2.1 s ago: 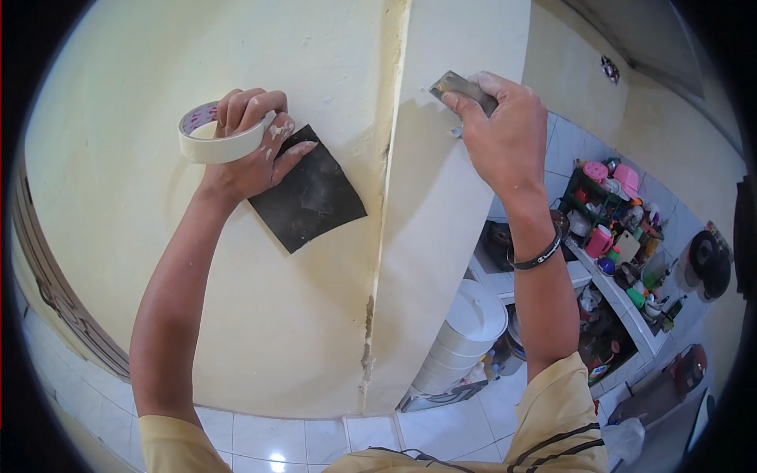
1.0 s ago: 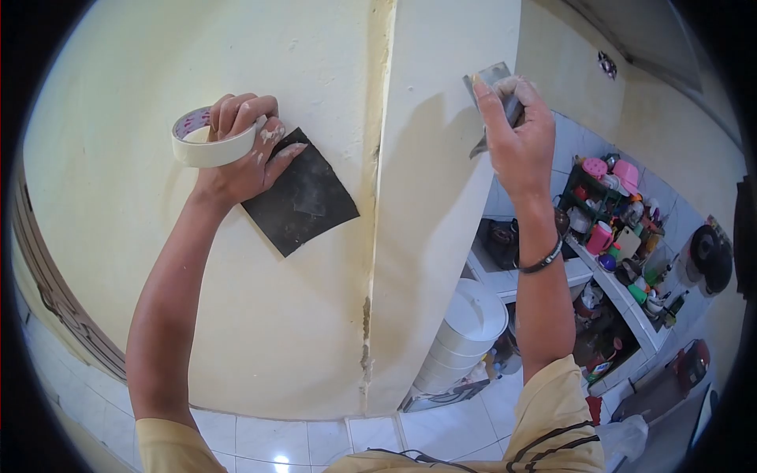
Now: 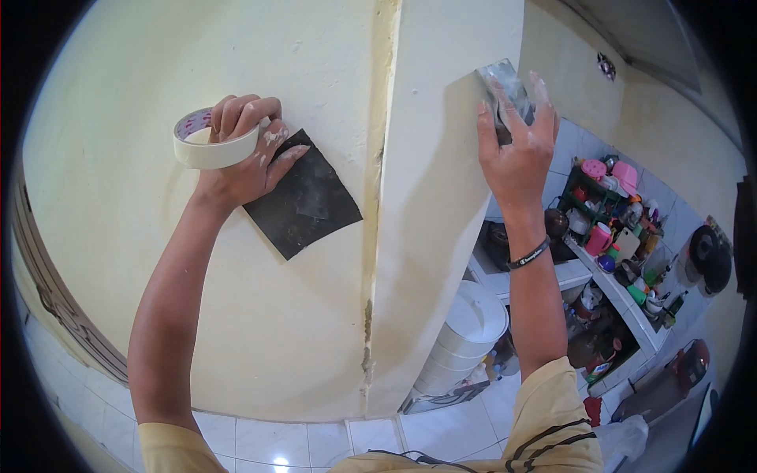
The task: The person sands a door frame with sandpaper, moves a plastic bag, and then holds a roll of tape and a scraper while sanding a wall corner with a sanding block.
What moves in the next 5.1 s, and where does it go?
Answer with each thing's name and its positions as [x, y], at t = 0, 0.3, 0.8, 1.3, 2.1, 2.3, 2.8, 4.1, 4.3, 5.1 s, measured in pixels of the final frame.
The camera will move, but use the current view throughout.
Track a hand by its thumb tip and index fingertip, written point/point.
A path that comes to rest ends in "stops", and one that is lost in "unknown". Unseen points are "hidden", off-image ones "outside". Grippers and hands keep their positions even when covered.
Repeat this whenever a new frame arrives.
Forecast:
gray sanding block: [504, 97] [497, 100] [494, 95] [492, 93] [544, 112] [550, 131] [548, 125] [437, 111] stops
right hand: [485, 109]/[492, 80] [474, 121]/[481, 84] [477, 119]/[482, 81] [474, 117]/[484, 79] [561, 113]/[532, 98] [576, 126]/[539, 110] [561, 122]/[533, 113] [413, 124]/[417, 99] stops

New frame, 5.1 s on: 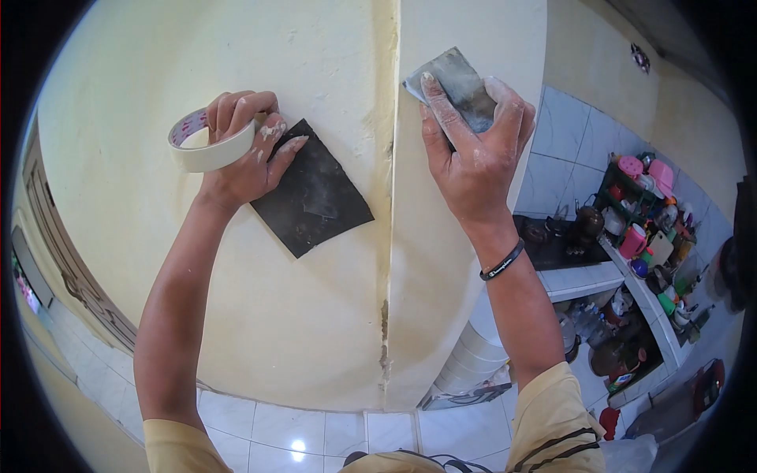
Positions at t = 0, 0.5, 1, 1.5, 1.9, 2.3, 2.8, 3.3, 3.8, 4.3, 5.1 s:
gray sanding block: [453, 95] [446, 102] [361, 146] [357, 147] [362, 155] [495, 109] [516, 101] [456, 93] [450, 94] [450, 96] [451, 101]
left hand: [293, 136]/[275, 124] [295, 138]/[277, 125] [306, 150]/[279, 125] [304, 150]/[279, 128] [301, 144]/[279, 125] [297, 140]/[275, 128] [295, 139]/[276, 126] [296, 137]/[277, 126] [293, 137]/[275, 124] stops
right hand: [430, 115]/[427, 87] [426, 128]/[410, 94] [375, 166]/[326, 142] [376, 165]/[313, 147] [379, 173]/[321, 152] [488, 138]/[483, 110] [503, 118]/[504, 95] [436, 117]/[428, 85] [429, 116]/[425, 86] [427, 116]/[427, 86] [431, 119]/[433, 89]

